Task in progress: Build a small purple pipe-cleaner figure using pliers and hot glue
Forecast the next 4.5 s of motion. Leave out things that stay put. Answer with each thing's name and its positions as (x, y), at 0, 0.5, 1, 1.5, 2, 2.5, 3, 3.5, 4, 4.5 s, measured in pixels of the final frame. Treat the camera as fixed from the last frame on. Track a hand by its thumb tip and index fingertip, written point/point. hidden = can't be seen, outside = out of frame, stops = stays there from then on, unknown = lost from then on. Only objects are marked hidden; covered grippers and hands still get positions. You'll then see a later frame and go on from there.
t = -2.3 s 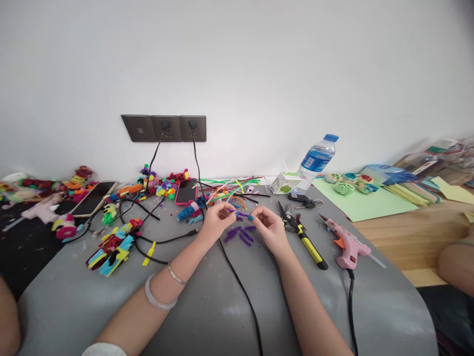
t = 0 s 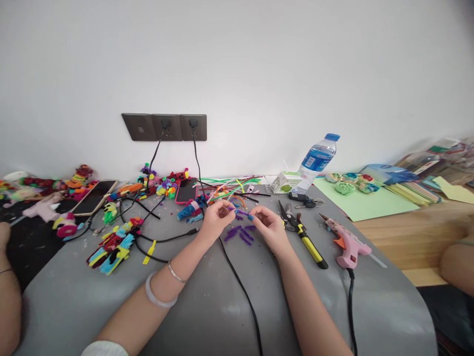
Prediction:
left hand: (238, 213)/(233, 211) (238, 213)/(234, 211) (237, 213)/(234, 211) (238, 214)/(234, 211) (238, 213)/(234, 211) (238, 214)/(234, 212) (238, 215)/(235, 214) (239, 217)/(237, 218) (241, 219)/(240, 221) (243, 221)/(242, 223)
right hand: (249, 215)/(250, 217) (250, 214)/(249, 216) (250, 215)/(249, 217) (249, 216)/(249, 218) (248, 216)/(248, 220) (247, 217)/(247, 221) (246, 218)/(247, 225) (245, 218)/(249, 228) (244, 219)/(246, 228) (247, 218)/(253, 231)

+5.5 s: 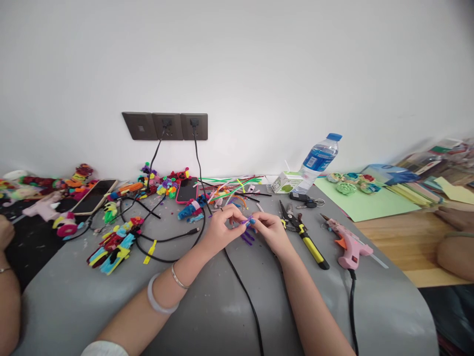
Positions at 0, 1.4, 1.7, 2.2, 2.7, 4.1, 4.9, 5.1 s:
left hand: (246, 223)/(245, 224) (241, 215)/(236, 219) (241, 216)/(236, 222) stops
right hand: (249, 218)/(253, 229) (254, 214)/(254, 215) (250, 217)/(246, 216) (248, 218)/(247, 220) stops

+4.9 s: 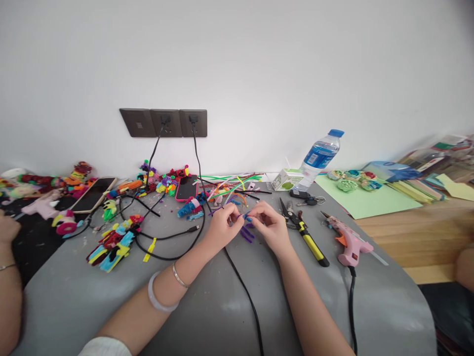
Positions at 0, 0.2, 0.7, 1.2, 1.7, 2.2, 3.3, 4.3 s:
left hand: (241, 217)/(237, 222) (241, 216)/(237, 222) (242, 216)/(237, 222) (240, 214)/(235, 220) (239, 214)/(234, 220) (239, 216)/(234, 222) (238, 212)/(240, 210) (239, 214)/(243, 212)

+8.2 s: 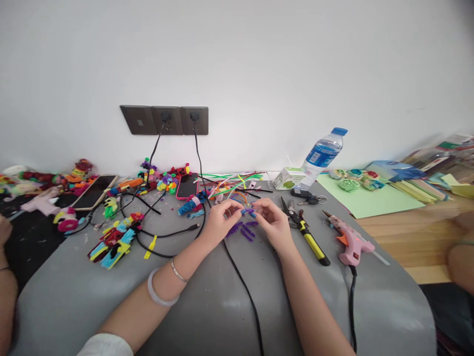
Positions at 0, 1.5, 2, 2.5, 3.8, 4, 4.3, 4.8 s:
pink hot glue gun: (353, 240) (350, 241) (347, 233) (342, 222) (283, 229) stops
short purple pipe-cleaner piece: (248, 211) (244, 205) (240, 202) (238, 201) (244, 203) stops
left hand: (241, 211)/(243, 212) (238, 207)/(239, 207) (234, 204)/(234, 203) (234, 204)/(233, 202) (241, 207)/(239, 205) stops
right hand: (253, 212)/(252, 206) (349, 234)/(353, 239) unknown

